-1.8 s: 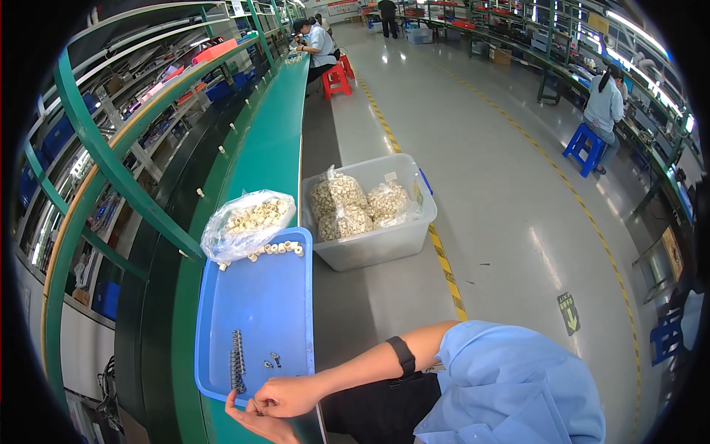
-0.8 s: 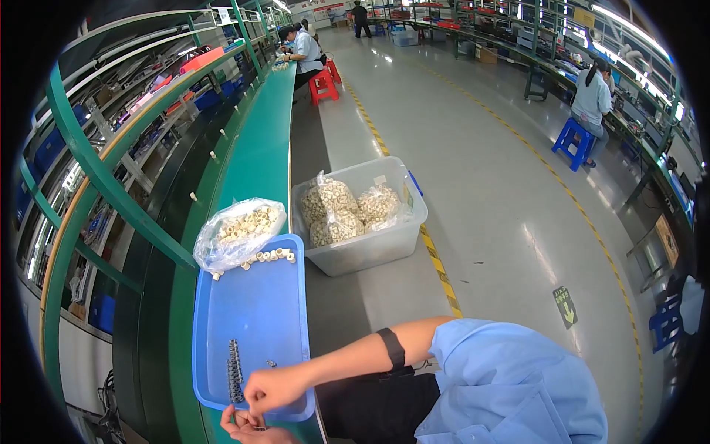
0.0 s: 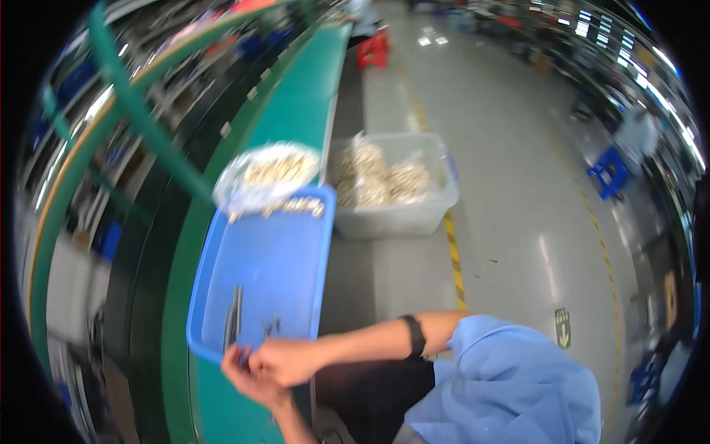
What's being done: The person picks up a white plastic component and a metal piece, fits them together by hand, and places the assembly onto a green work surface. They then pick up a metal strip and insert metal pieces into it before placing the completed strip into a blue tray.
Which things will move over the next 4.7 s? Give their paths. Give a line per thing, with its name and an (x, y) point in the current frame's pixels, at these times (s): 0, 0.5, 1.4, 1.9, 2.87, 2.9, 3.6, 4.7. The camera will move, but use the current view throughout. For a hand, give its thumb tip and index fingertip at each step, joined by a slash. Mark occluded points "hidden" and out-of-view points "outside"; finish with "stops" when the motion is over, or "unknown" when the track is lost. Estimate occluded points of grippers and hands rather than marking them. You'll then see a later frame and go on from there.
long strip of metal clips: (235, 312) (235, 312) (243, 296) (234, 354) (257, 368) (258, 368) (260, 343) (250, 349)
left hand: (248, 357)/(235, 345) (233, 365)/(246, 334) (219, 330)/(222, 319) (193, 348)/(210, 336) (231, 363)/(249, 342) (231, 361)/(247, 340) (254, 336)/(238, 312) (235, 339)/(251, 351)
right hand: (268, 378)/(270, 376) (270, 356)/(271, 354) (248, 288)/(245, 279) (249, 333)/(245, 326) (253, 364)/(265, 372) (253, 361)/(264, 369) (261, 350)/(268, 350) (247, 335)/(254, 342)

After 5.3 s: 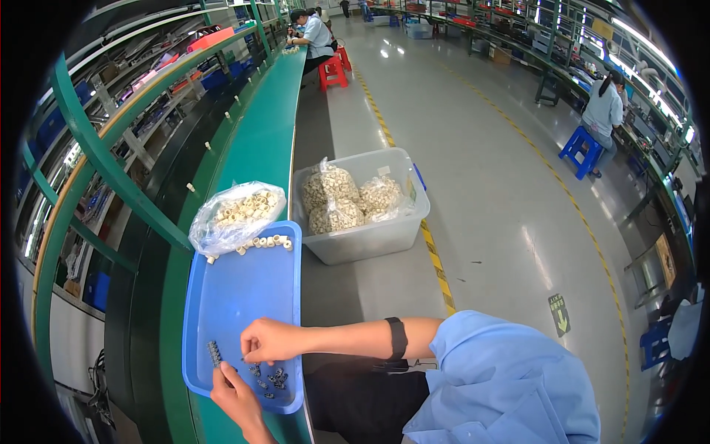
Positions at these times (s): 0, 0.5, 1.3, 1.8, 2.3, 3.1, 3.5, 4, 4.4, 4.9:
long strip of metal clips: hidden hidden (261, 362) (260, 374) (259, 394) (256, 390) (255, 393) (258, 397) (260, 399) (266, 401)
left hand: (223, 365)/(234, 380) (232, 366)/(227, 366) (243, 368)/(255, 374) (247, 384)/(258, 383) (256, 395)/(265, 397) (254, 392)/(266, 391) (251, 397)/(263, 398) (257, 399)/(267, 400) (259, 397)/(268, 398) (272, 399)/(282, 402)
right hand: (247, 360)/(252, 359) (249, 384)/(247, 381) (250, 340)/(255, 345) (259, 356)/(258, 354) (258, 389)/(263, 390) (257, 385)/(264, 386) (254, 368)/(257, 370) (257, 391)/(263, 396) (261, 367)/(266, 366) (261, 392)/(267, 396)

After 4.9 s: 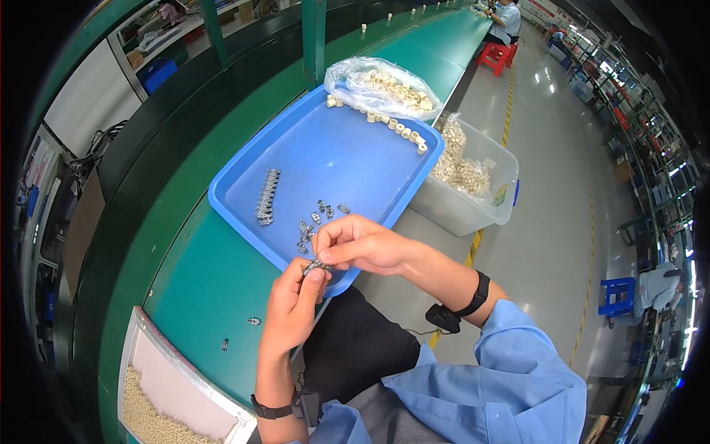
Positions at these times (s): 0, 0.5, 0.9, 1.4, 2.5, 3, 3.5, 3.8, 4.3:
long strip of metal clips: (314, 268) (306, 262) (308, 256) (310, 210) hidden hidden hidden hidden hidden
long strip of metal clips: (267, 196) (267, 196) (267, 196) (267, 196) (267, 196) (267, 196) (251, 187) (267, 177) (303, 253)
left hand: (321, 270)/(324, 279) (316, 261)/(315, 278) (309, 259)/(313, 268) (299, 208)/(313, 215) (359, 393)/(348, 375) (213, 231)/(209, 220) (257, 196)/(243, 190) (268, 195)/(258, 183) (303, 264)/(299, 245)
right hand: (322, 254)/(324, 262) (321, 254)/(324, 252) (319, 253)/(320, 253) (315, 206)/(311, 208) (330, 330)/(321, 325) (328, 343)/(320, 349) (330, 297)/(325, 293) (368, 284)/(360, 278) (324, 245)/(319, 241)

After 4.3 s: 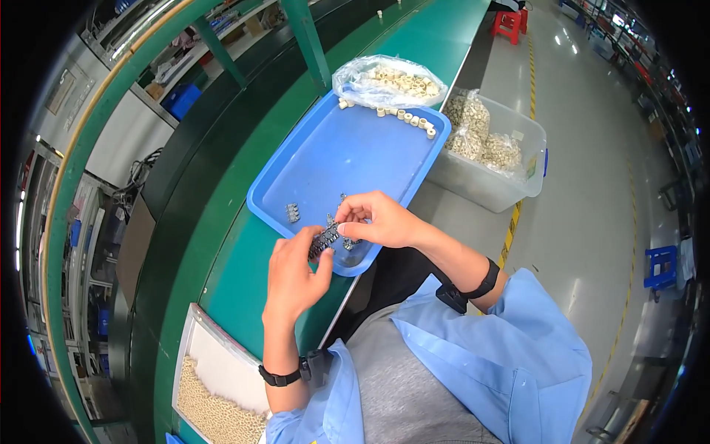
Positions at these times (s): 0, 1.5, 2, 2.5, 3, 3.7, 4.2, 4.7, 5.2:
long strip of metal clips: (324, 239) (304, 257) (322, 247) (321, 257) (319, 260) (322, 259) (317, 265) (322, 260) (320, 254)
left hand: (326, 248)/(321, 233) (305, 261)/(301, 253) (317, 248)/(326, 256) (319, 246)/(331, 254) (316, 246)/(334, 253) (317, 249)/(336, 255) (314, 252)/(330, 249) (314, 254)/(317, 238) (326, 251)/(328, 252)
right hand: (342, 231)/(339, 228) (337, 251)/(339, 250) (330, 238)/(331, 242) (324, 238)/(327, 241) (331, 227)/(336, 231) (330, 233)/(333, 237) (340, 224)/(341, 227) (327, 247)/(332, 252) (329, 238)/(332, 245)

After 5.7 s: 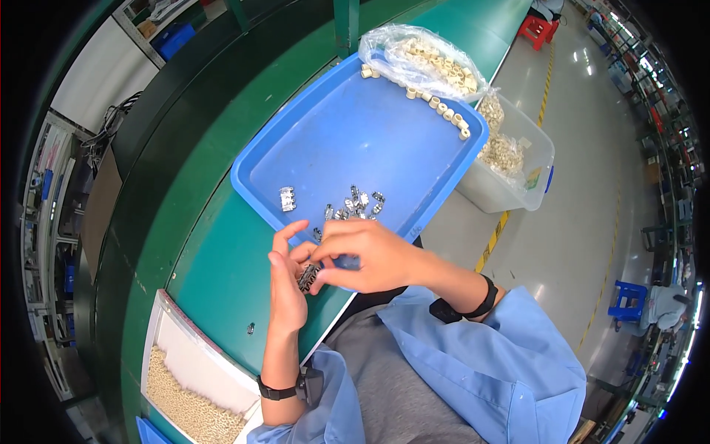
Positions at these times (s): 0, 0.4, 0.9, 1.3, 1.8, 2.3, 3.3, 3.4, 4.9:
long strip of metal clips: (308, 276) (319, 278) (314, 278) (319, 272) (324, 275) (322, 269) (322, 266) (324, 266) hidden
short strip of metal clips: (287, 199) (287, 199) (287, 199) (287, 199) (287, 199) (287, 199) (287, 199) (287, 199) (332, 221)
left hand: (278, 243)/(309, 231) (296, 262)/(318, 277) (293, 255)/(315, 281) (301, 254)/(318, 277) (303, 251)/(320, 277) (299, 249)/(318, 276) (301, 247)/(318, 268) (302, 246)/(319, 268) (326, 239)/(329, 231)
right hand: (329, 266)/(326, 260) (330, 271)/(331, 273) (339, 247)/(339, 254) (326, 264)/(328, 271) (321, 260)/(328, 271) (325, 249)/(329, 265) (323, 262)/(326, 268) (325, 259)/(328, 266) (340, 227)/(340, 231)

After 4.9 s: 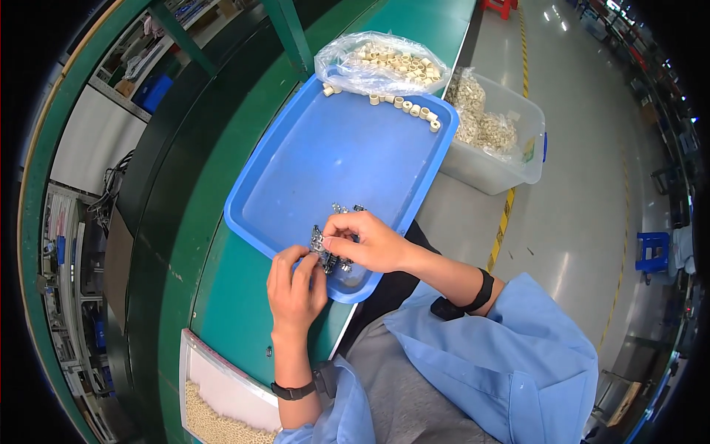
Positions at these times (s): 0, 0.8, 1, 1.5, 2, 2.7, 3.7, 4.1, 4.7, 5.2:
short strip of metal clips: (317, 242) (302, 252) (298, 253) (308, 260) (315, 264) (323, 270) (301, 279) (293, 282) hidden hidden
left hand: (315, 260)/(314, 252) (290, 251)/(299, 250) (289, 261)/(299, 256) (300, 260)/(323, 276) (296, 254)/(308, 272) (290, 248)/(317, 267) (289, 254)/(309, 266) (260, 257)/(286, 267) (287, 253)/(303, 246) (320, 236)/(341, 231)
right hand: (325, 246)/(328, 249) (317, 263)/(314, 258) (317, 254)/(314, 252) (316, 261)/(316, 266) (360, 245)/(354, 233) (328, 274)/(334, 269) (320, 278)/(327, 282) (323, 262)/(325, 264) (322, 280)/(321, 279) (347, 267)/(349, 271)

